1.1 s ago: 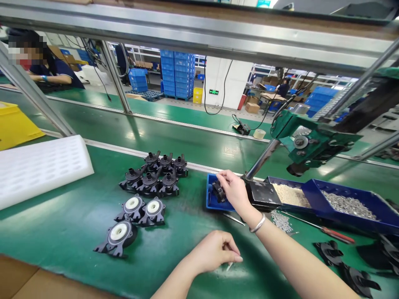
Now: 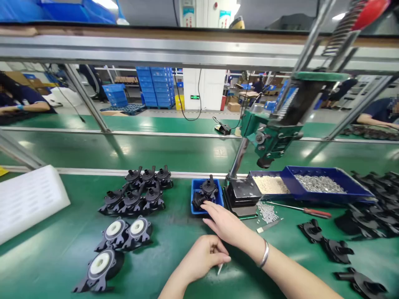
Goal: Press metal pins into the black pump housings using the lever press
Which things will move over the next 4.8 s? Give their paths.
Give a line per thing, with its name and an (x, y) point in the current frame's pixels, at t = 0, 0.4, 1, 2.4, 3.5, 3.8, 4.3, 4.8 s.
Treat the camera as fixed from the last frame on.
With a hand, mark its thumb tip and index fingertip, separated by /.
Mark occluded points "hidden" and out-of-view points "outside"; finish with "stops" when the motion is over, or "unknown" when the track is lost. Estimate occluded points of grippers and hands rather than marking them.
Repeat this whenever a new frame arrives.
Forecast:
small white pin: (220, 267) (225, 261) (260, 257) (281, 267) (384, 284) (332, 289) (290, 257) (264, 261)
black pump cover: (366, 286) (366, 286) (366, 286) (366, 286) (357, 281) (295, 287) (251, 266) (236, 256)
left hand: (232, 260)/(226, 257) (235, 252)/(226, 252) (258, 249)/(251, 251) (276, 263)/(271, 264) outside/(295, 268) outside/(308, 265) (265, 269)/(254, 240) (236, 243)/(244, 237)
right hand: (207, 221)/(201, 207) (249, 235)/(242, 231) (275, 266)/(261, 263) (291, 275)/(291, 285) (395, 290)/(386, 298) outside (295, 267)/(291, 277) (273, 271)/(265, 275)

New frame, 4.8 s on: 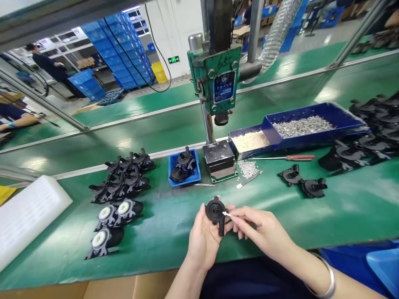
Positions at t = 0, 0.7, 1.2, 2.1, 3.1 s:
small white pin: (228, 214) (226, 217) (226, 216) (231, 244) hidden
black pump cover: (216, 212) (219, 213) (220, 211) (231, 228) (231, 188)
black pump housing with white rotor: (128, 211) (128, 211) (128, 211) (128, 211) (233, 208)
left hand: (206, 204)/(218, 197) (207, 208)/(220, 199) (215, 216)/(219, 201) (166, 221)/(148, 191) (240, 220)/(223, 186)
right hand: (233, 220)/(229, 224) (236, 225)/(228, 222) (239, 228)/(229, 225) (234, 221)/(224, 221) (233, 187)/(237, 187)

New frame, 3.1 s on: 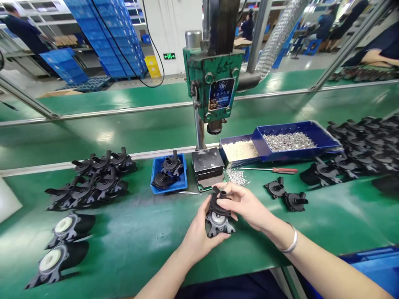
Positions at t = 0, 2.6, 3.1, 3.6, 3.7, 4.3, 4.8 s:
black pump cover: (219, 203) (209, 151) (208, 147) (209, 147) (209, 147) (202, 216) (210, 219)
black pump housing with white rotor: (219, 222) (209, 160) (208, 157) (210, 156) (210, 155) (202, 226) (211, 230)
press lever with red knob: (258, 37) hidden hidden hidden hidden (262, 19) (262, 19)
left hand: (225, 235)/(210, 197) (218, 165)/(205, 144) (219, 163)/(205, 144) (219, 162)/(206, 144) (218, 161)/(206, 143) (206, 232)/(200, 212) (212, 237)/(208, 214)

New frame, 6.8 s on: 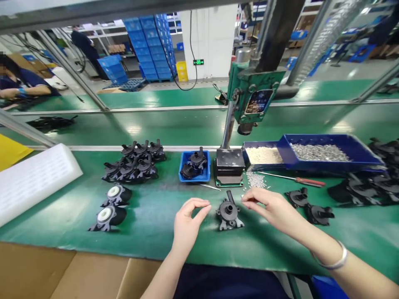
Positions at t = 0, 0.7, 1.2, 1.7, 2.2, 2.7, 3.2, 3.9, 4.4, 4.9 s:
left hand: (209, 207)/(208, 207) (216, 214)/(219, 214) (216, 218)/(220, 210) (215, 220)/(223, 216) (221, 223)/(222, 205) (229, 221)/(228, 202) (228, 221)/(228, 202) (232, 227)/(216, 196) (233, 228)/(224, 200) (227, 221)/(227, 203)
right hand: (245, 203)/(242, 203) (240, 208)/(241, 211) (244, 216)/(240, 215) (246, 221)/(236, 213) (247, 218)/(237, 210) (302, 150)/(304, 152) (304, 136)/(307, 144) (227, 200)/(227, 201) (273, 159)/(267, 154) (297, 146)/(300, 151)

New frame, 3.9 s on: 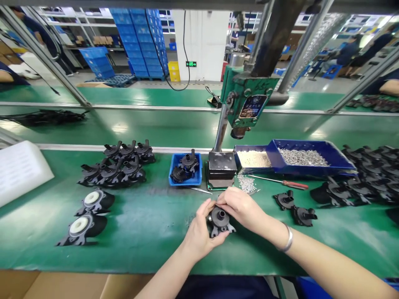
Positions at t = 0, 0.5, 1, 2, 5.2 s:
left hand: (224, 232)/(208, 200) (225, 233)/(217, 205) (218, 226)/(219, 207) (222, 232)/(221, 208) unknown
right hand: (220, 205)/(220, 206) (264, 164)/(259, 158) (285, 151)/(287, 156) (228, 233)/(222, 234) unknown

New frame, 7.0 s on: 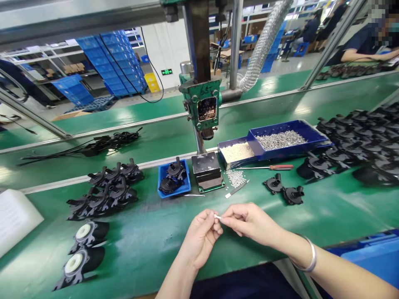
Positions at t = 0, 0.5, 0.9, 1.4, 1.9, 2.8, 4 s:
small white pin: (218, 217) (219, 219) (248, 212) (276, 213) (241, 197) (207, 220) (210, 225)
black pump cover: (274, 184) (274, 184) (274, 184) (262, 208) (213, 227) (204, 218) (204, 222)
left hand: (216, 212)/(217, 216) (218, 214)/(218, 217) (231, 227)/(226, 208) (253, 253)/(245, 213) (217, 223)/(218, 215) (191, 218)/(199, 205) (191, 219)/(202, 206)
right hand: (221, 220)/(223, 228) (222, 220)/(226, 232) (254, 212)/(250, 214) (280, 220)/(278, 225) (240, 209)/(240, 216) (212, 225)/(211, 232) (217, 233)/(215, 235)

